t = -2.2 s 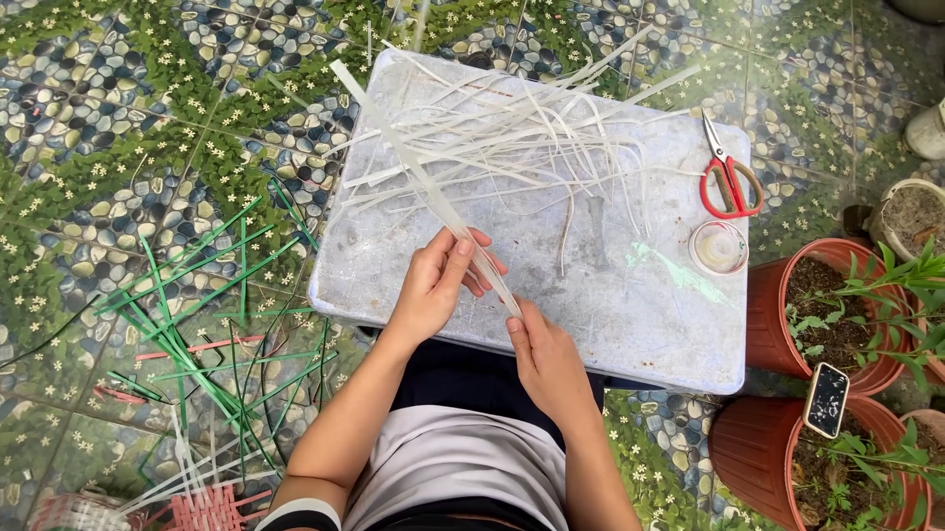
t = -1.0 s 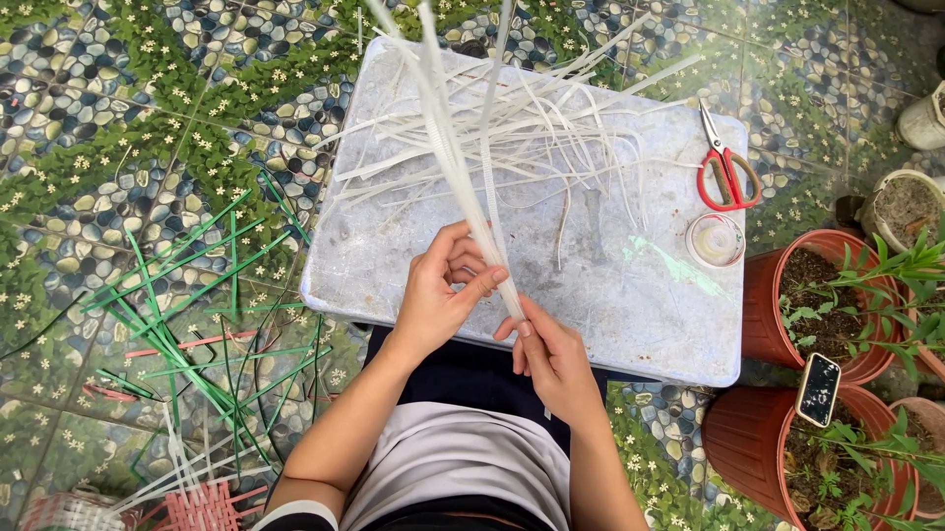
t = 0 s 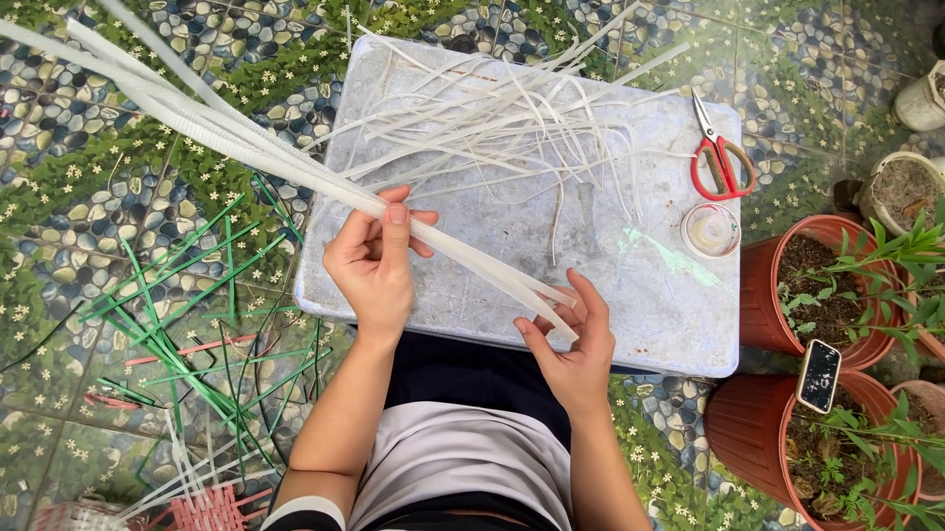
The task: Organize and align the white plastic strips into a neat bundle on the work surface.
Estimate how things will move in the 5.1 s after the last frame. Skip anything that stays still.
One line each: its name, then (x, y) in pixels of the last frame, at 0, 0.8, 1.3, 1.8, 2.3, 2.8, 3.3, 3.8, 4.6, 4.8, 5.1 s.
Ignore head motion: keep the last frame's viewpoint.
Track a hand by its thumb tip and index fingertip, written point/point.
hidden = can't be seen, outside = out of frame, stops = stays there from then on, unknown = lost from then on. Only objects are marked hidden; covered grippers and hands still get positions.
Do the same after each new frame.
bundle of white plastic strips: (347, 192) (347, 193) (336, 203) (354, 186) (375, 174) (502, 171) (496, 163) (506, 170) (498, 170) (461, 170) (415, 169)
left hand: (398, 207)/(409, 193) (405, 213)/(417, 201) (403, 213)/(413, 206) (405, 202)/(418, 200) (433, 203)/(442, 200) (508, 244)/(516, 244) (518, 248)/(514, 240) (519, 259)/(516, 264) (526, 268)/(518, 262) (513, 252)/(513, 247) (467, 212)/(466, 207)
right hand: (522, 320)/(573, 276) (563, 314)/(568, 303) (550, 318)/(561, 317) (550, 333)/(566, 327) (543, 312)/(552, 307) (489, 345)/(490, 305) (506, 324)/(485, 340) (515, 321)/(495, 330) (516, 320)/(496, 310) (516, 309)/(501, 292) (525, 317)/(513, 286)

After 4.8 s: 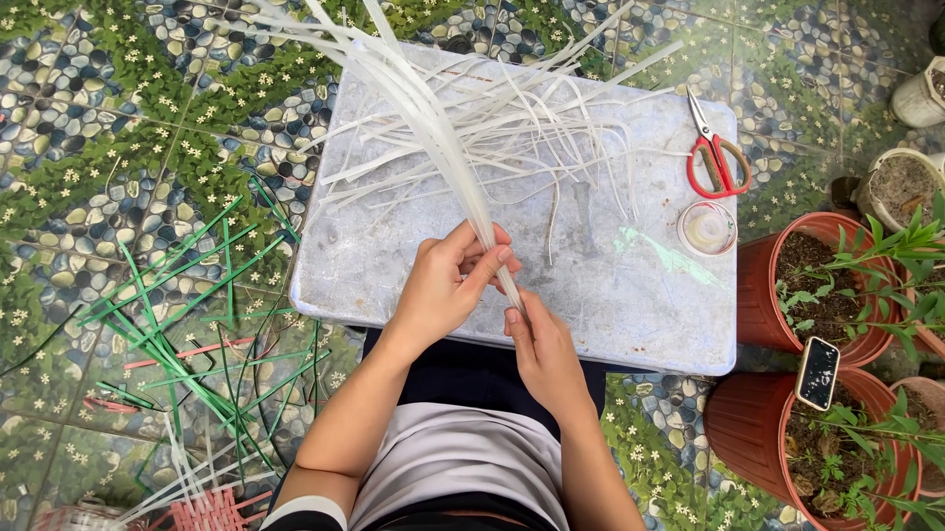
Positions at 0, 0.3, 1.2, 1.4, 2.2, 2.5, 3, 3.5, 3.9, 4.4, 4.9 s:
bundle of white plastic strips: (456, 170) (410, 169) (388, 173) (389, 173) (375, 174) (382, 169) (346, 179) (266, 255) stops
left hand: (509, 251)/(509, 246) (463, 211)/(462, 207) (447, 204)/(444, 206) (460, 214)/(453, 213) (450, 212)/(449, 215) (441, 227)/(484, 252) (426, 219)/(447, 273) (340, 231)/(387, 273) (337, 235)/(384, 276) (349, 239)/(397, 281) (353, 243)/(398, 286)
right hand: (514, 308)/(498, 291) (522, 316)/(510, 285) (546, 308)/(540, 293) (575, 304)/(553, 290) (552, 305)/(550, 292) (524, 309)/(523, 295) (516, 321)/(510, 300) (572, 321)/(501, 287) (583, 331)/(499, 289) (576, 336)/(494, 291) (581, 341)/(494, 294)

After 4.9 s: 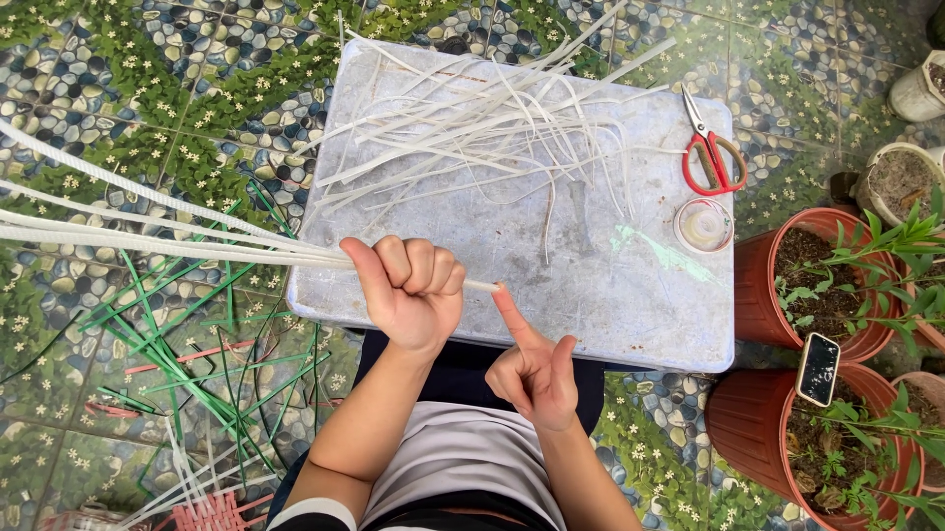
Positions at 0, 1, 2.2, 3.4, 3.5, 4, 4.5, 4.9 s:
bundle of white plastic strips: (266, 252) (263, 271) (346, 216) (343, 217) (343, 217) (361, 207) (618, 208) (716, 238)
left hand: (349, 243)/(394, 286) (327, 256)/(385, 292) (412, 225)/(442, 275) (393, 251)/(426, 306) (394, 251)/(428, 304) (414, 243)/(439, 300) (591, 291)/(547, 334) (608, 324)/(571, 357)
right hand: (578, 338)/(490, 292) (597, 388)/(490, 304) (526, 306)/(533, 297) (502, 374)/(492, 341) (501, 375)/(494, 343) (505, 366)/(499, 336) (585, 311)/(561, 263) (611, 304)/(588, 291)

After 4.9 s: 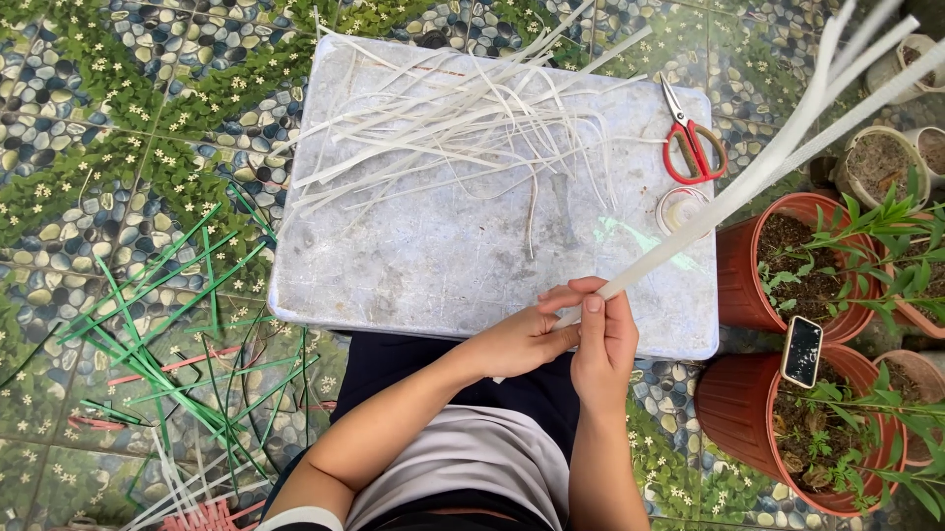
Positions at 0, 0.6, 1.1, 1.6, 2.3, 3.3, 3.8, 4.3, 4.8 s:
bundle of white plastic strips: (694, 230) (736, 273) (580, 241) (538, 231) (406, 234) (390, 257) (441, 240) (432, 242) (416, 246)
left hand: (591, 319)/(556, 354) (583, 356)/(580, 376) (556, 318)/(596, 297) (544, 311)/(558, 296) (401, 238)/(438, 260) (343, 246)/(377, 210) (464, 265)/(467, 249) (456, 247)/(452, 224) (424, 231)/(424, 250)
right hand: (593, 299)/(570, 287) (647, 320)/(622, 325) (546, 349)/(540, 367) (530, 325)/(523, 351) (484, 340)/(487, 375) (488, 348)/(501, 376) (484, 356)/(505, 378) (489, 355)/(510, 377) (481, 357)/(503, 379)

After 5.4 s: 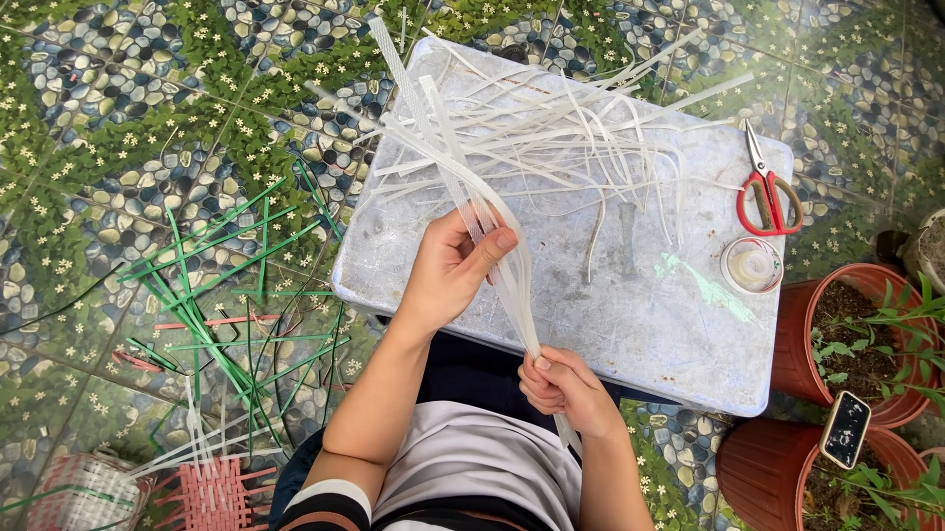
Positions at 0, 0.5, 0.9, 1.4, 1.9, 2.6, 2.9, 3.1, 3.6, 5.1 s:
bundle of white plastic strips: (498, 243) (508, 243) (507, 241) (508, 240) (494, 233) (487, 235) (481, 243) (460, 243) (468, 246) (469, 259)
left hand: (515, 235)/(509, 239) (517, 248)/(527, 239) (515, 251)/(532, 243) (531, 254)/(541, 249) (503, 232)/(512, 264) (491, 219)/(514, 199) (491, 220)/(507, 186) (456, 214)/(478, 221) (460, 229)/(508, 209) (478, 222)/(462, 229)
right hand: (533, 360)/(551, 387) (537, 360)/(554, 387) (535, 358)/(549, 386) (532, 353)/(547, 380) (515, 342)/(525, 375) (540, 338)/(543, 369) (523, 346)/(535, 377) (519, 347)/(528, 380) (527, 352)/(540, 381) (524, 356)/(542, 381)

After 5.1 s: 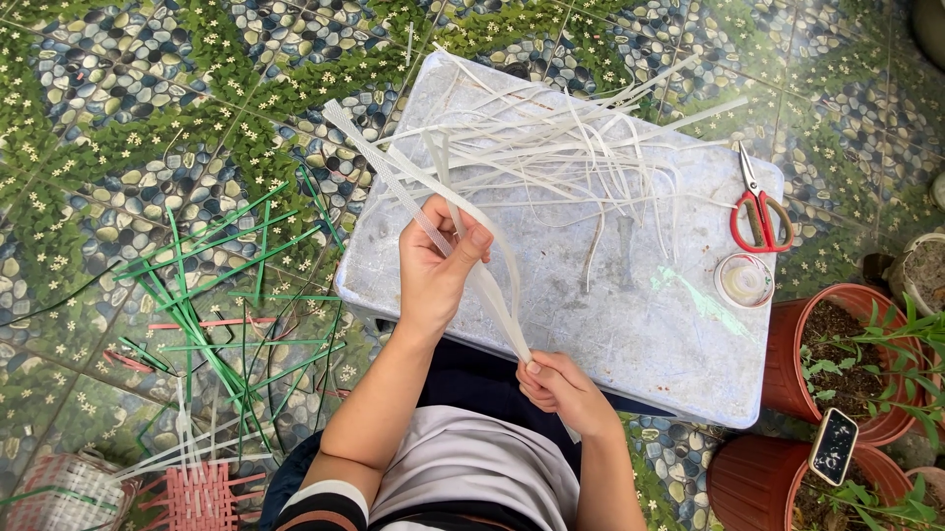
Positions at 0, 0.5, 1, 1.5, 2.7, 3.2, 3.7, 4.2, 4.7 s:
left hand: (488, 229)/(472, 235) (424, 207)/(438, 208) (464, 224)/(464, 180) (438, 210)/(450, 225) (396, 210)/(430, 198) (424, 203)/(472, 187) (452, 213)/(475, 185) (440, 207)/(450, 196) (438, 204)/(452, 177)

